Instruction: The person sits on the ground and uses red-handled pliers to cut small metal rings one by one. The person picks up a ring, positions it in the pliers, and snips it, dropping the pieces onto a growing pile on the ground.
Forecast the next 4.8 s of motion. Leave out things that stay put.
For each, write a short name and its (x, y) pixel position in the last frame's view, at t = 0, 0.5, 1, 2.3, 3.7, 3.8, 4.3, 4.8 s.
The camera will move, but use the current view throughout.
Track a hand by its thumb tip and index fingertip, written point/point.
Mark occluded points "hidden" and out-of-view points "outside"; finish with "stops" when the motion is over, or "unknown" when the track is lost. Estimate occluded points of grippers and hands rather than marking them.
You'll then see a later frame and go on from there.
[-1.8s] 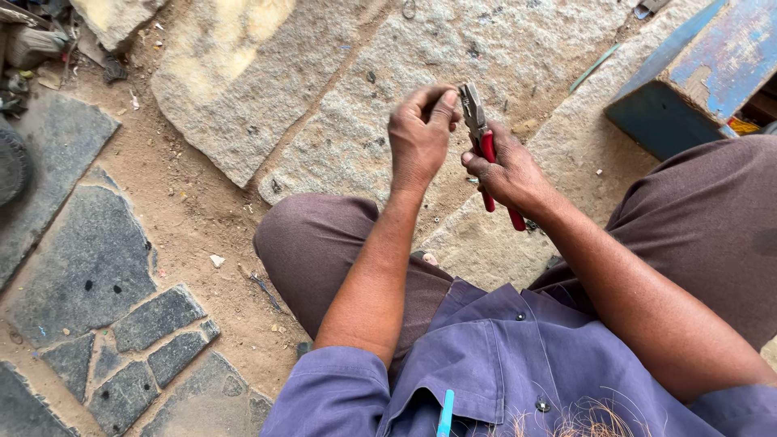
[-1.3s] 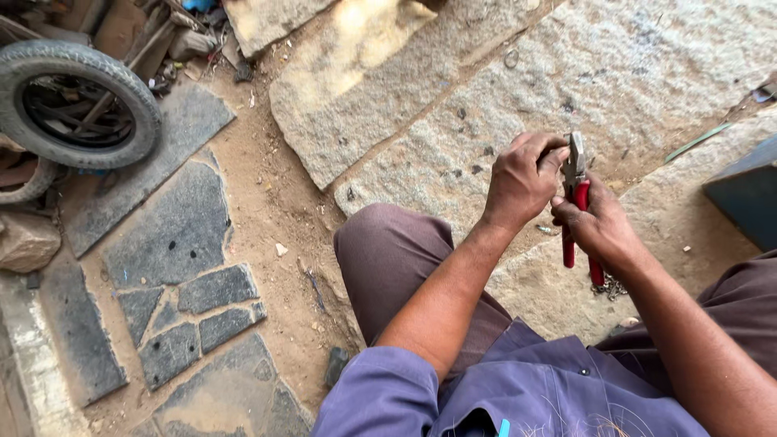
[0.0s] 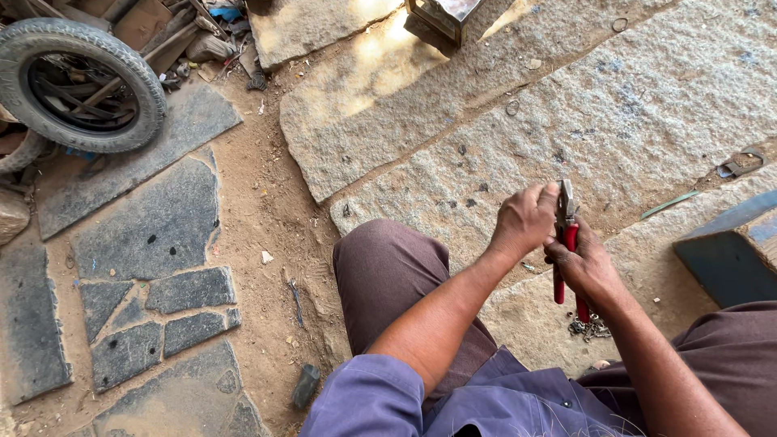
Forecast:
red-handled pliers: (568, 235) (568, 237) (575, 236) (574, 236) (565, 229) (564, 233) (613, 292) (638, 415)
left hand: (552, 185)/(548, 202) (554, 185)/(545, 195) (561, 188)/(552, 203) (558, 183)/(553, 197) (512, 144)/(517, 148) (515, 140)/(519, 144) (545, 162)/(535, 167) (581, 212)/(589, 202)
right hand: (549, 242)/(558, 230) (551, 244)/(560, 231) (555, 244)/(559, 233) (553, 240)/(563, 229) (548, 237)/(560, 226) (546, 241)/(559, 231) (587, 295)/(609, 283) (603, 401)/(662, 391)

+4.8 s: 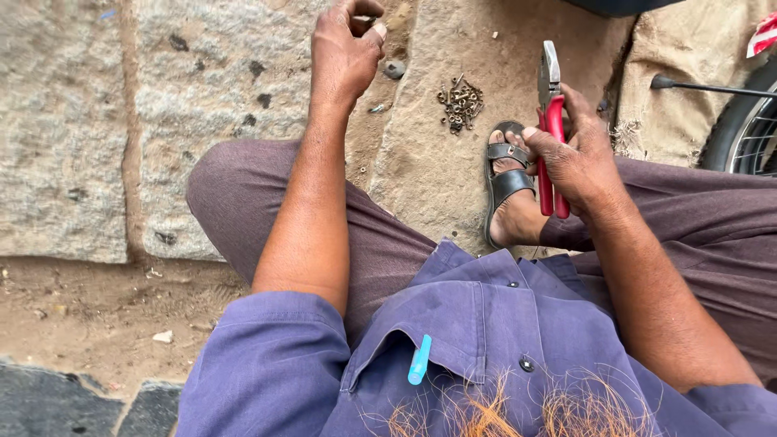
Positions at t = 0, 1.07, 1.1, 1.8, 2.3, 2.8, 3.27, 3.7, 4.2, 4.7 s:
red-handled pliers: (552, 115) (702, 89) (708, 88) (693, 143) (706, 99) (664, 78) (621, 57) (484, 123) (486, 117) (493, 103)
left hand: (378, 28)/(374, 13) (384, 115)/(383, 113) (390, 118)/(389, 117) (450, 137)/(463, 131) (458, 129)/(466, 125) (400, 63)/(393, 58) (447, 95)/(445, 85) (453, 99)/(453, 90) (456, 95)/(456, 82) (454, 89)/(455, 111)

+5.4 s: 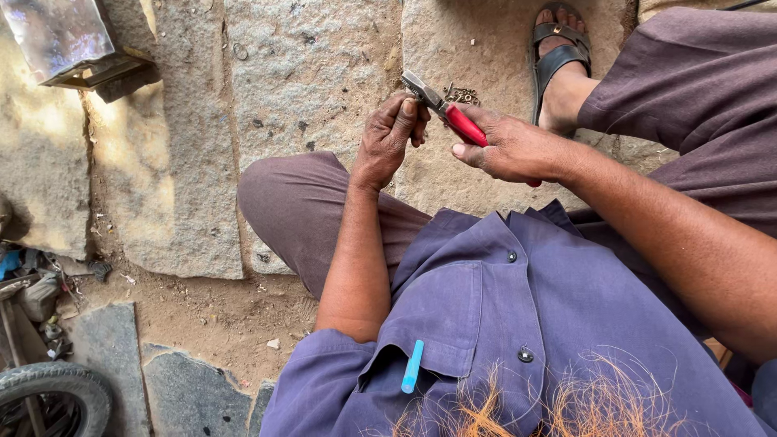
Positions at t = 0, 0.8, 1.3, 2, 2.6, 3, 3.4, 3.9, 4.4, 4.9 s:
red-handled pliers: (452, 114) (451, 117) (452, 112) (465, 100) (457, 120) (460, 127) (459, 122) (463, 106) (458, 121) (454, 122)
small metal piece: (414, 96) (404, 92) (405, 94) (415, 96) (423, 96) (425, 98) (430, 101) (427, 98) (416, 98) (417, 99)
left hand: (411, 104)/(425, 119) (402, 97)/(414, 124) (393, 93)/(407, 115) (401, 96)/(417, 120) (416, 94)/(423, 107) (422, 98)/(430, 112) (433, 108)/(429, 101) (418, 103)/(429, 119) (411, 100)/(425, 120) (412, 99)/(425, 121)
right hand: (449, 152)/(453, 106) (447, 154)/(445, 128) (449, 150)/(457, 104) (453, 136)/(468, 123) (450, 152)/(458, 108) (454, 155)/(460, 130) (452, 154)/(456, 130) (448, 141)/(466, 110) (452, 155)/(455, 104) (452, 157)/(454, 101)

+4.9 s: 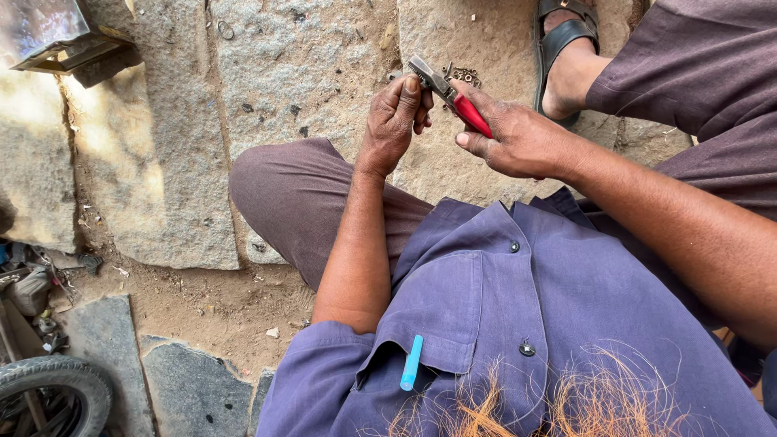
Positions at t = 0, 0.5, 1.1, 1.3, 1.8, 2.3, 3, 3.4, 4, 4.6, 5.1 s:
red-handled pliers: (459, 103) (470, 91) (480, 87) (472, 97) (470, 107) (476, 103) (501, 70) (465, 93) (470, 94) (472, 103) (472, 108)
small metal piece: (419, 79) (431, 84) (423, 67) (424, 68) (436, 78) (438, 77) (441, 83) (424, 72) (428, 72) (435, 78) (436, 80)
left hand: (414, 80)/(428, 102) (418, 80)/(429, 108) (417, 78)/(435, 92) (422, 77)/(437, 85) (436, 87)/(431, 74) (437, 89)/(434, 71) (442, 92)/(438, 85) (427, 82)/(424, 65) (431, 84)/(431, 74) (441, 88)/(428, 92) (434, 84)/(437, 87)
right hand: (457, 141)/(458, 81) (458, 123)/(474, 109) (460, 120)/(471, 122) (457, 127)/(463, 117) (459, 137)/(468, 136) (461, 132)/(470, 128) (513, 91)/(520, 48) (460, 127)/(465, 82) (462, 126)/(472, 92) (468, 134)/(470, 84) (464, 135)/(469, 100)

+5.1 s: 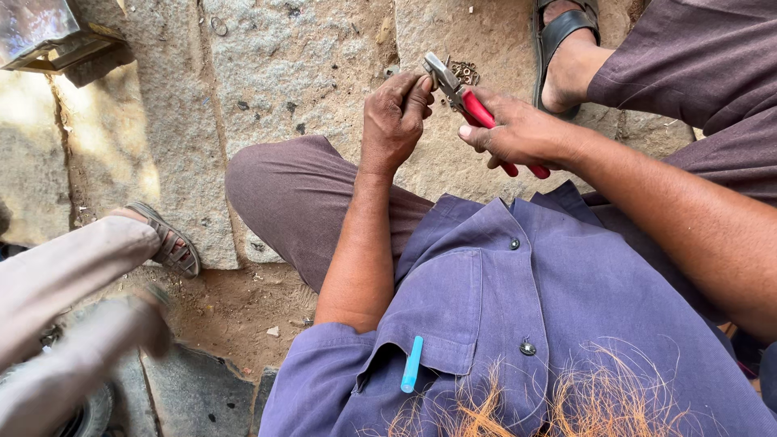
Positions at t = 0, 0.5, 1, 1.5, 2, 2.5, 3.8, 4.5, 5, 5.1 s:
right hand: (461, 132)/(465, 97) (461, 131)/(466, 83) (459, 131)/(460, 70) (462, 132)/(464, 69) (459, 132)/(471, 93) (454, 125)/(457, 103) (457, 134)/(462, 126) (458, 131)/(465, 121) (451, 129)/(463, 124) (448, 135)/(463, 131)

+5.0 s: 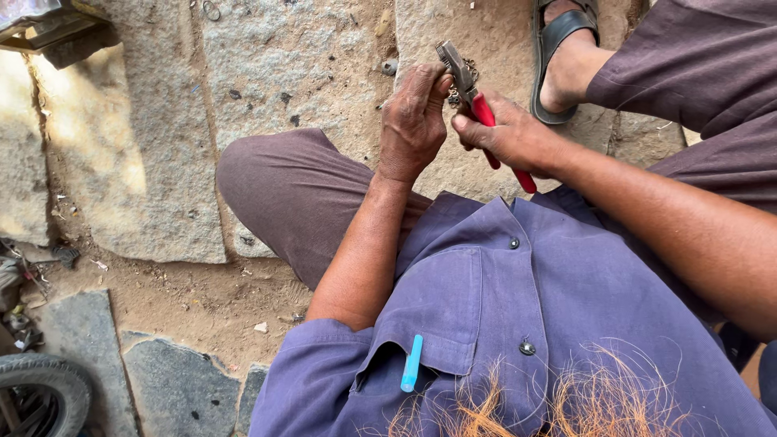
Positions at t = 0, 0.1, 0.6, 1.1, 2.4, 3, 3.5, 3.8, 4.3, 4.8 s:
red-handled pliers: (477, 106) (482, 107) (477, 102) (477, 107) (483, 102) (493, 100) (482, 102) (481, 101) (482, 103) (487, 89)
left hand: (449, 77)/(447, 67) (452, 80)/(450, 68) (453, 74)/(450, 77) (447, 75)/(452, 87) (448, 80)/(446, 84) (443, 79)/(448, 85) (449, 89)/(443, 89) (441, 80)/(446, 92) (450, 87)/(444, 91) (429, 73)/(447, 83)
right hand: (457, 126)/(469, 120) (454, 132)/(469, 128) (458, 123)/(467, 117) (460, 129)/(475, 122) (466, 121)/(478, 100) (464, 120)/(463, 118) (470, 122)/(477, 75) (459, 125)/(462, 110) (469, 126)/(475, 64) (464, 120)/(472, 72)

